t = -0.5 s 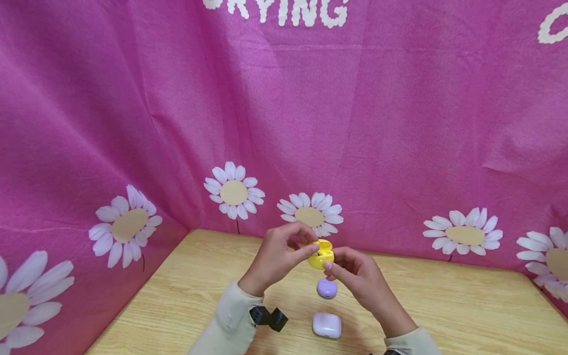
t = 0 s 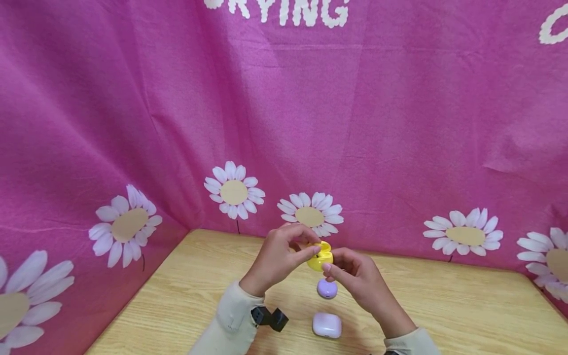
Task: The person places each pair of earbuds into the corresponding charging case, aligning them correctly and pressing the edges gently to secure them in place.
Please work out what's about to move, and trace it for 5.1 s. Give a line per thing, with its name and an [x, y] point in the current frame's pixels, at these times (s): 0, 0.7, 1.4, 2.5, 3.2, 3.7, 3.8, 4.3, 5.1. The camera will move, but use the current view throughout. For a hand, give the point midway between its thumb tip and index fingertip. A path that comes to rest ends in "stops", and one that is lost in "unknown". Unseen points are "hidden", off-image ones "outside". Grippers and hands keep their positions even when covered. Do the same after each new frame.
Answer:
yellow charging case: [321, 258] [321, 259] [321, 260] [326, 251] [335, 245] stops
yellow earbud: [316, 245] [313, 244] [312, 247] [323, 246] [330, 240] [329, 239] [329, 239] [329, 238] hidden
right hand: [325, 259] [324, 260] [325, 261] [331, 253] [340, 246] [342, 238] stops

